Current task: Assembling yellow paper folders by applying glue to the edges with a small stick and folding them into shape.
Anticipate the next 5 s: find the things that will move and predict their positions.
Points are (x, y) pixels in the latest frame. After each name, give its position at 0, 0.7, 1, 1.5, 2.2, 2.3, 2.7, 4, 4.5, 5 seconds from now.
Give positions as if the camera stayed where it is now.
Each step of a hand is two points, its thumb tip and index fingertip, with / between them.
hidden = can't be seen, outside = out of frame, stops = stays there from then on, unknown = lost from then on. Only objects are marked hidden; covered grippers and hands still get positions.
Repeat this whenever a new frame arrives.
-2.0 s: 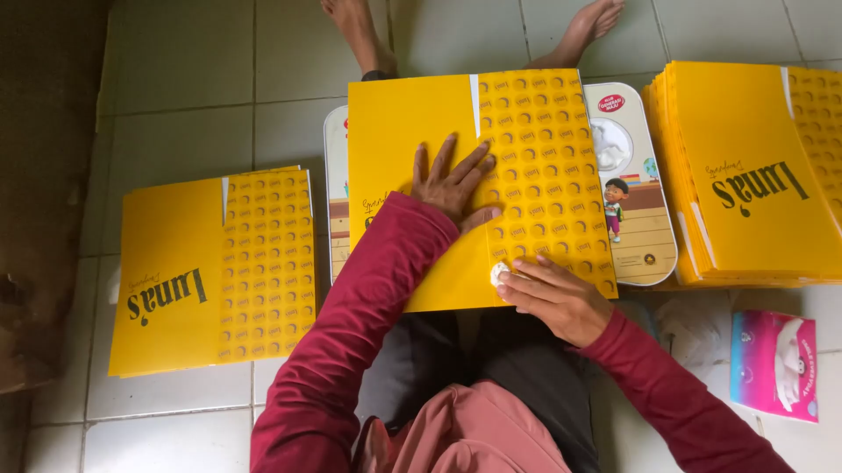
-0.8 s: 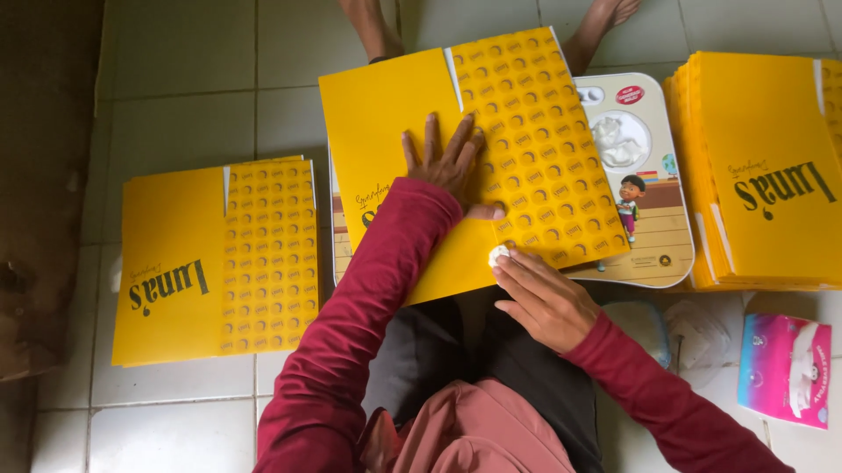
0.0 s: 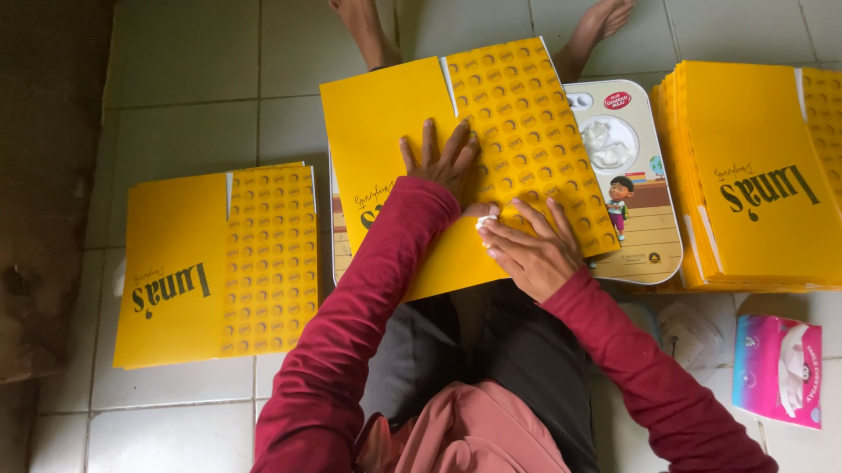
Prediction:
yellow Luna's paper folder: (470, 171) (464, 173) (464, 170) (463, 170) (453, 174) (455, 176) (449, 179) (536, 191) (325, 161) (231, 285)
small white tissue wad: (485, 225) (476, 192) (498, 260) (466, 155) (461, 125) (460, 120) (604, 132) hidden hidden hidden
left hand: (488, 210)/(474, 139) (472, 170)/(472, 143) (472, 171)/(471, 142) (463, 156)/(466, 134) (439, 162)/(448, 118) (430, 163)/(433, 115) (410, 154)/(405, 115) (392, 316)/(377, 303) (158, 386)/(143, 362) (96, 353)/(90, 353)
right hand: (488, 250)/(486, 233) (480, 224)/(469, 201) (502, 290)/(494, 270) (465, 189)/(463, 176) (455, 161)/(454, 162) (465, 139)/(456, 136) (602, 142)/(618, 118) unknown

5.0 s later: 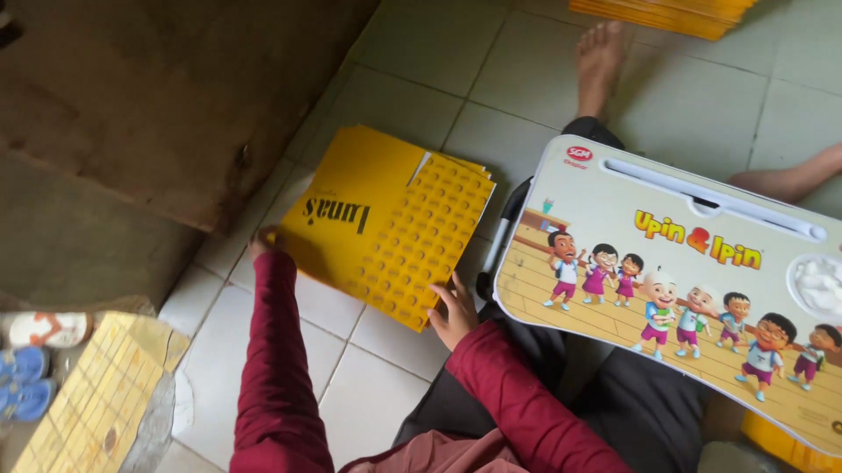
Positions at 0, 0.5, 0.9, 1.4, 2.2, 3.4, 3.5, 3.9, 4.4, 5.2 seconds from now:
yellow Luna's paper folder: (382, 223) (388, 215) (381, 211) (410, 202) stops
yellow Luna's paper folder: outside outside outside outside outside (756, 250) (751, 249) (811, 278) (817, 274) (837, 284)
left hand: (269, 225)/(264, 223) (289, 235)/(288, 226) (290, 228)/(272, 216) (557, 174)/(569, 171) outside (619, 374)/(634, 362) (621, 369)/(639, 361) (633, 345)/(654, 338) (634, 343)/(644, 320) (645, 346)/(650, 319)
right hand: (427, 311)/(427, 282) (431, 300)/(433, 263) (429, 312)/(431, 276) (750, 415)/(751, 396) outside (788, 407)/(818, 388) (808, 417)/(835, 400) (733, 426)/(751, 407) outside outside

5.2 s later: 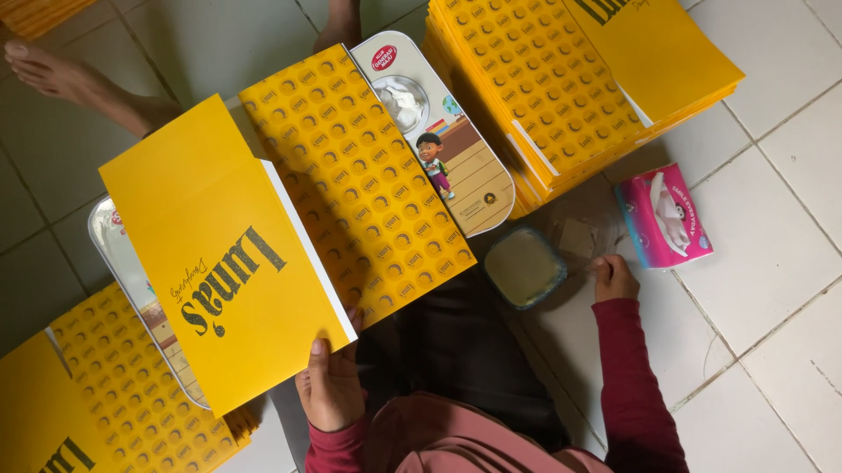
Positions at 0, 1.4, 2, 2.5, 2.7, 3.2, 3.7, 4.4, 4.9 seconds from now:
yellow Luna's paper folder: (289, 226) (288, 226) (286, 227) (257, 235) (256, 231) (236, 241) (237, 239) stops
small glue applicator stick: (587, 260) (543, 252) (525, 268) (549, 248) (470, 277) (351, 317) (349, 321) (328, 283) (348, 317)
left hand: (320, 345)/(314, 311) (328, 344)/(323, 310) (329, 344)/(325, 310) (326, 343)/(332, 308) (339, 329)/(347, 318) (342, 327)/(355, 323) stops
right hand: (602, 264)/(600, 265) (544, 256)/(541, 249) (541, 266)/(531, 263) (585, 245)/(572, 243) (514, 269)/(500, 271) (365, 308)/(365, 312) (361, 314)/(361, 320) (340, 279)/(339, 279) (357, 309)/(356, 313)

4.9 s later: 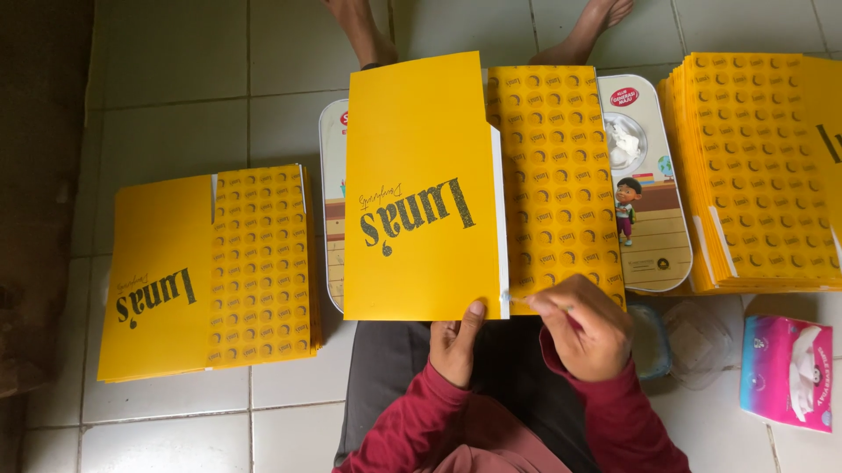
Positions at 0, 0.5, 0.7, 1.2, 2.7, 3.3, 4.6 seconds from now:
small glue applicator stick: (525, 300) (519, 258) (521, 289) (516, 205) (523, 257) (527, 292) (649, 331)
left hand: (476, 308)/(487, 313) (477, 310)/(488, 314) (476, 308)/(487, 312) (477, 311)/(487, 311) (476, 311)/(486, 309) (479, 310)/(488, 321) (467, 320)/(470, 304)
right hand: (534, 297)/(536, 300) (525, 257)/(527, 258) (529, 287)/(530, 288) (520, 200)/(521, 201) (531, 246)/(530, 248) (537, 288)/(536, 291) (658, 334)/(659, 328)

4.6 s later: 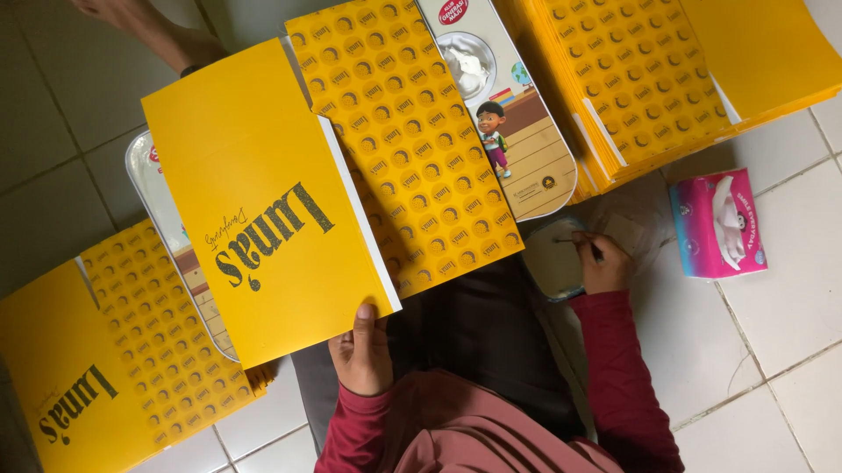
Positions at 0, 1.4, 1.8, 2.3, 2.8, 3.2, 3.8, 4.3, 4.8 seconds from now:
yellow Luna's paper folder: (334, 181) (332, 181) (332, 183) (319, 189) stops
small glue applicator stick: (571, 240) (547, 269) (589, 240) (340, 149) (308, 111) (335, 173) (309, 114) (309, 128) (316, 136)
right hand: (579, 240)/(579, 235) (555, 267)/(553, 260) (630, 224)/(620, 231) (362, 122)/(364, 128) (314, 77)/(326, 92) (340, 143)/(348, 147) (308, 80)/(322, 94) (307, 93)/(317, 102) (319, 105)/(325, 110)

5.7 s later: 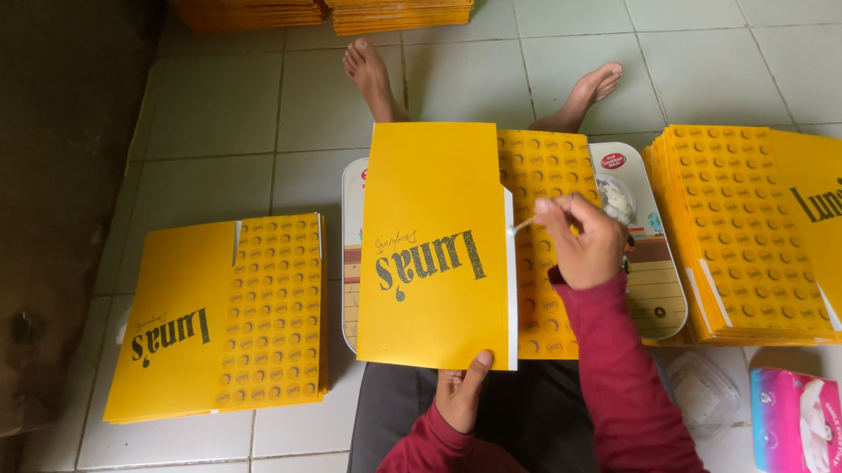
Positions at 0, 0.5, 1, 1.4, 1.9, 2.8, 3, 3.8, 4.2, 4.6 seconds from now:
yellow Luna's paper folder: (483, 246) (494, 245) (489, 239) (500, 237) (510, 237) (504, 234) (506, 235) (516, 231) stops
small glue applicator stick: (528, 222) (682, 371) (715, 415) (697, 404) hidden hidden hidden hidden hidden hidden
right hand: (541, 206)/(543, 210) (742, 388)/(729, 394) (729, 419)/(732, 413) (708, 424)/(711, 419) (606, 400)/(601, 385) (548, 370)/(546, 346) (577, 348)/(576, 337) (575, 365)/(594, 326) (575, 366)/(594, 330) (566, 361)/(583, 324)

